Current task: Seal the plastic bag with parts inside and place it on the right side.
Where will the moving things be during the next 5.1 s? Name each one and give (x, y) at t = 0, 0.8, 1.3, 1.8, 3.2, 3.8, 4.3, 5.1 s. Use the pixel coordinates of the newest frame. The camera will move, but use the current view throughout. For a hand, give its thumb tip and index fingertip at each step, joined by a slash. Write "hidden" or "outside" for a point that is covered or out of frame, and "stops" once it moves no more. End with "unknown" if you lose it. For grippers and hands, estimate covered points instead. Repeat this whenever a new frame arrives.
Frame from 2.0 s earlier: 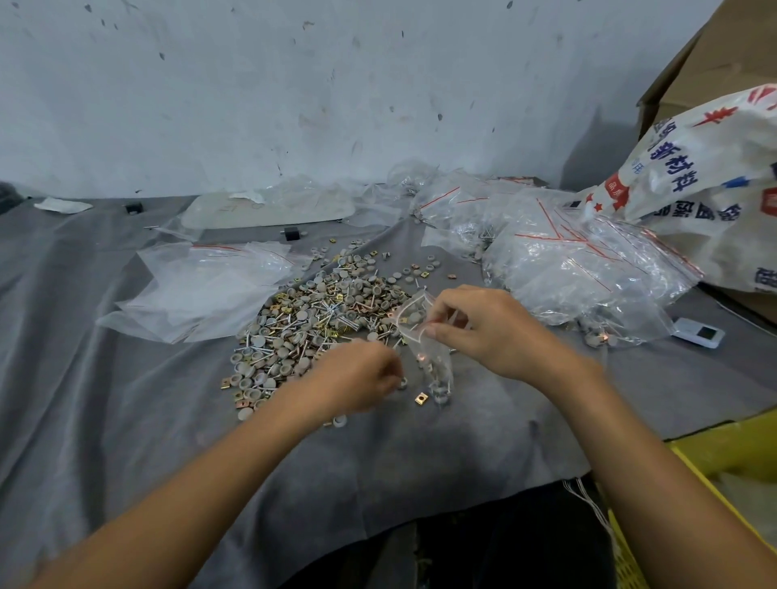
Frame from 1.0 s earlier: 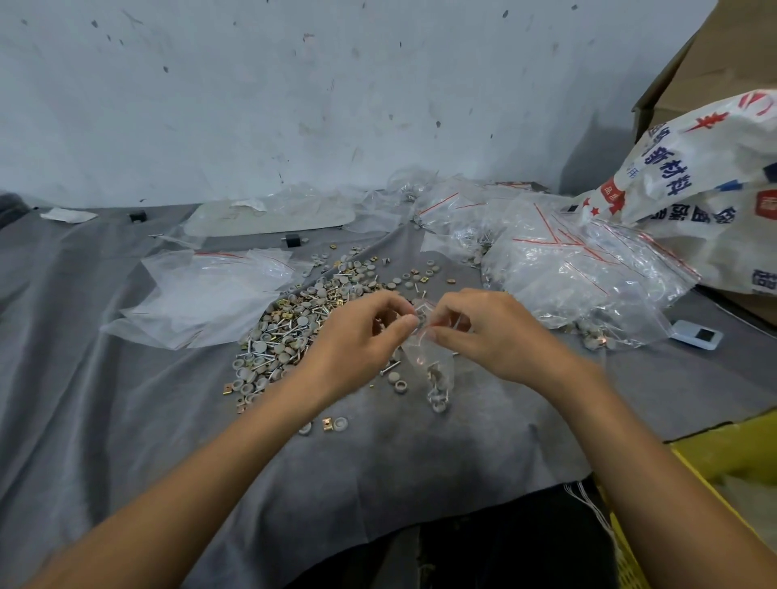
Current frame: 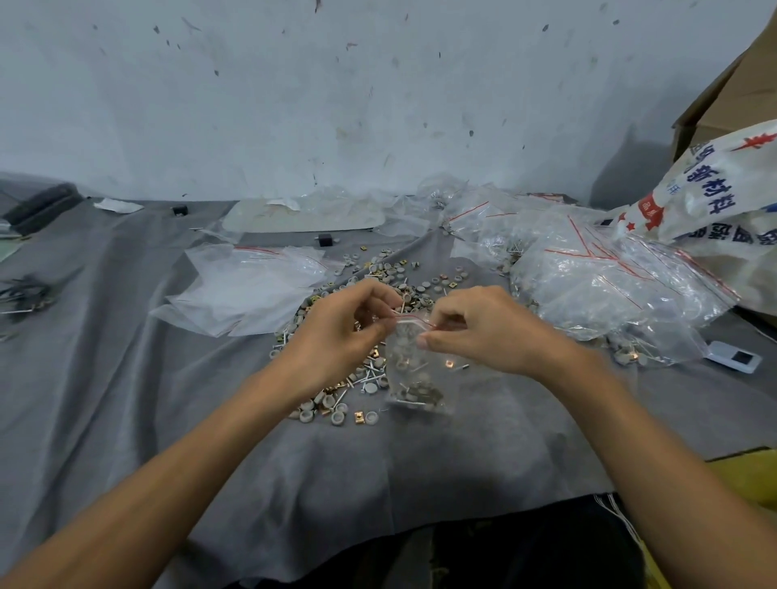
clear zip bag with red stripe: (416, 367) (410, 374) (418, 353) (419, 342) (408, 371) (412, 364) (427, 348) (461, 348)
left hand: (394, 324)/(400, 306) (393, 324)/(392, 317) (386, 307)/(382, 304) (381, 293)/(378, 289) (398, 315)/(397, 307) (401, 315)/(402, 309) (392, 303)/(392, 296) (410, 307)/(413, 294)
right hand: (415, 340)/(442, 343) (397, 331)/(410, 332) (426, 313)/(437, 316) (463, 305)/(465, 309) (400, 322)/(410, 322) (424, 324)/(437, 326) (480, 316)/(487, 319) (471, 306)/(477, 318)

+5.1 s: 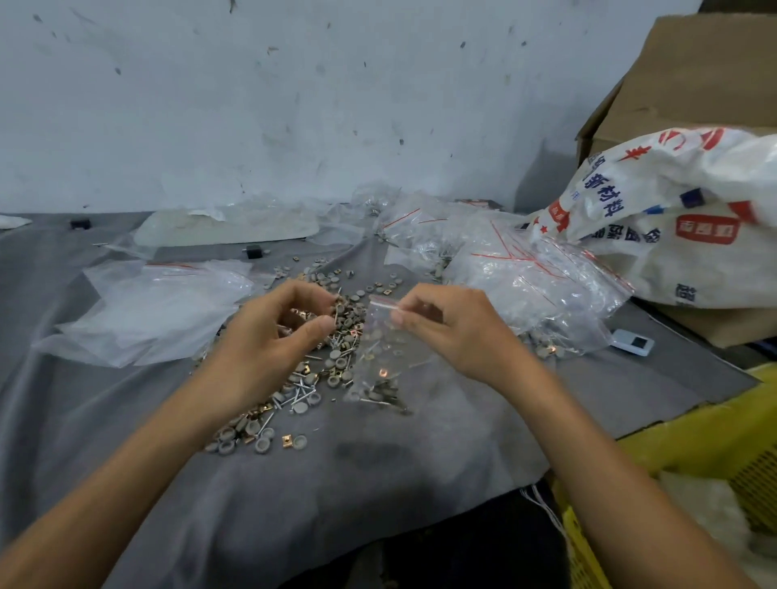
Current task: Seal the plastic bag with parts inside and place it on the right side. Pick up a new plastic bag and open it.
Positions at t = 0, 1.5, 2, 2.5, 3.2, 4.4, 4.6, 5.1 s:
clear zip bag with red stripe: hidden hidden hidden hidden (272, 345) (288, 354) (294, 356) (286, 362)

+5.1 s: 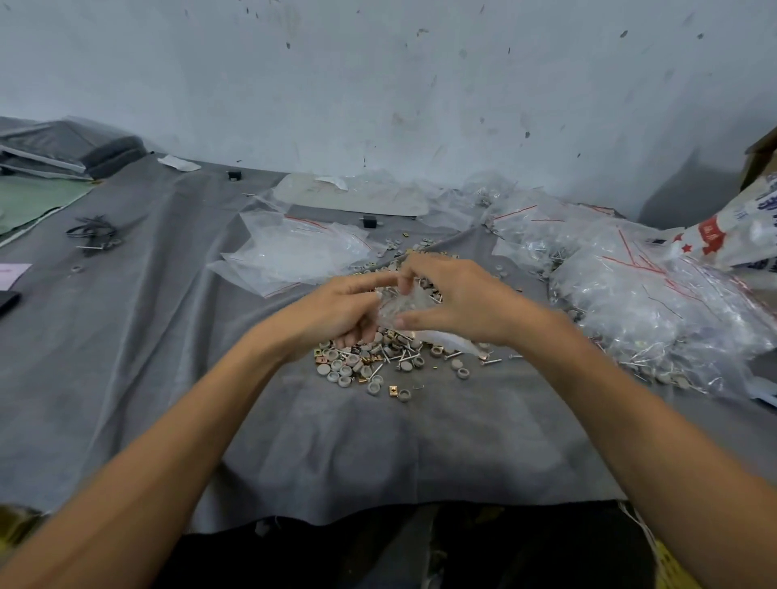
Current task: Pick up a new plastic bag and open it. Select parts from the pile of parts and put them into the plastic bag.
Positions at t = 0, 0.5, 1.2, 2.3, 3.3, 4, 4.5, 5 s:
clear zip bag with red stripe: (419, 319) (433, 343) (449, 330) (450, 337) (437, 323) (436, 333) (435, 340) (428, 342)
left hand: (373, 300)/(411, 275) (385, 297)/(405, 288) (352, 367)/(350, 348) (419, 345)/(429, 329) (405, 315)/(415, 311) (422, 333)/(427, 335) (410, 330)/(419, 337) (334, 353)/(338, 355)
right hand: (395, 318)/(401, 291) (411, 306)/(442, 305) (428, 360)/(437, 330) (431, 363)/(439, 344) (423, 376)/(417, 351) (431, 373)/(428, 352) (417, 376)/(408, 370) (423, 379)/(411, 369)

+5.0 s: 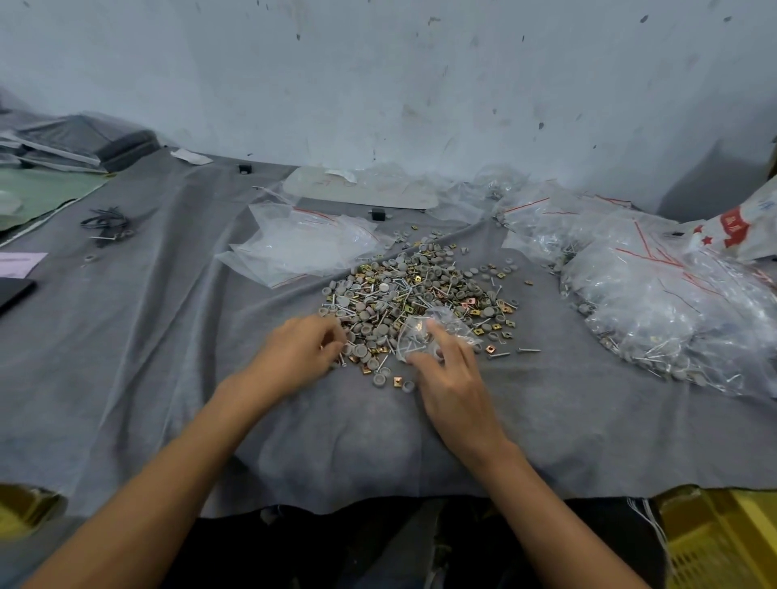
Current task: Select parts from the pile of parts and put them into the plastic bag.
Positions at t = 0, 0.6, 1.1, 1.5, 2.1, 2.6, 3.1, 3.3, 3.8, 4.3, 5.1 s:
left hand: (339, 343)/(343, 345) (375, 354)/(380, 349) (409, 328)/(406, 326) (418, 330)/(418, 321) (390, 364)/(386, 365) (395, 334)/(389, 337) (385, 368)/(380, 368) (382, 383)/(377, 377) (391, 307)/(394, 311) (403, 357)/(384, 361) (395, 331)/(387, 336)
right hand: (428, 370)/(417, 360) (423, 368)/(415, 359) (430, 367)/(424, 357) (429, 369)/(422, 356) (435, 362)/(430, 349) (435, 359)/(433, 347) stops

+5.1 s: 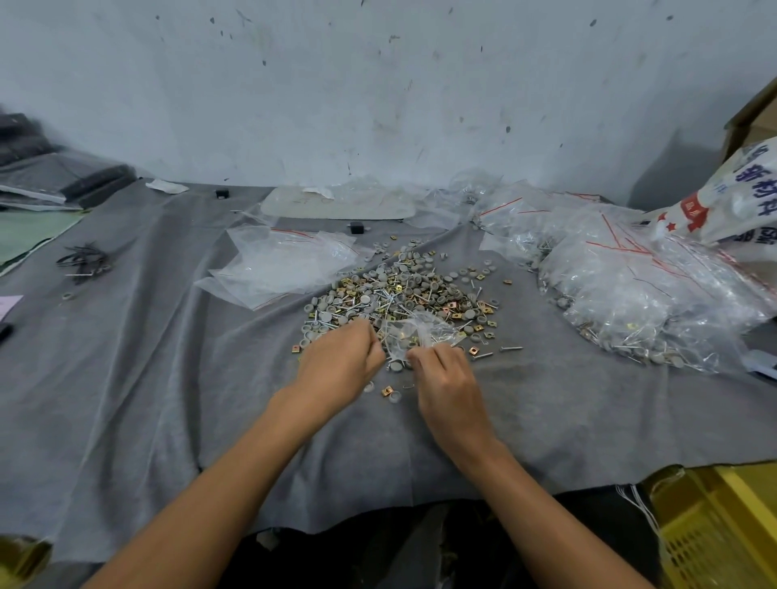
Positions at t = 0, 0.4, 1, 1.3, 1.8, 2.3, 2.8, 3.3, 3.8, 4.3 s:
left hand: (376, 341)/(369, 348) (371, 300)/(372, 314) (366, 326)/(360, 337) (369, 326)/(367, 337) (404, 331)/(396, 336) (368, 334)/(374, 334) (391, 299)/(389, 301) (382, 312)/(381, 316) (356, 305)/(352, 321) (404, 337)/(402, 334)

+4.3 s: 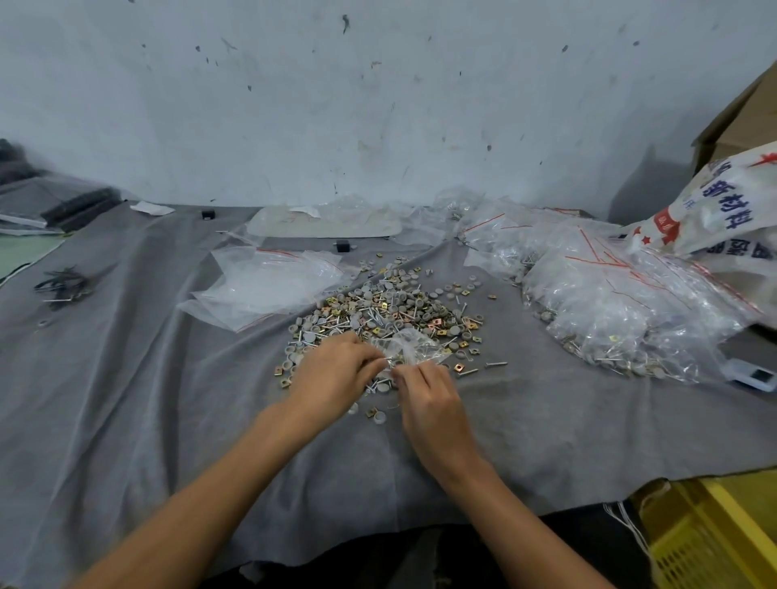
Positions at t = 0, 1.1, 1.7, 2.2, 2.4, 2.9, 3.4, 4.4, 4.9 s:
left hand: (387, 357)/(386, 353) (352, 339)/(355, 338) (326, 333)/(312, 344) (324, 324)/(325, 332) (366, 351)/(366, 354) (394, 353)/(396, 355) (395, 348)/(393, 345) (399, 307)/(400, 309) (448, 335)/(436, 321)

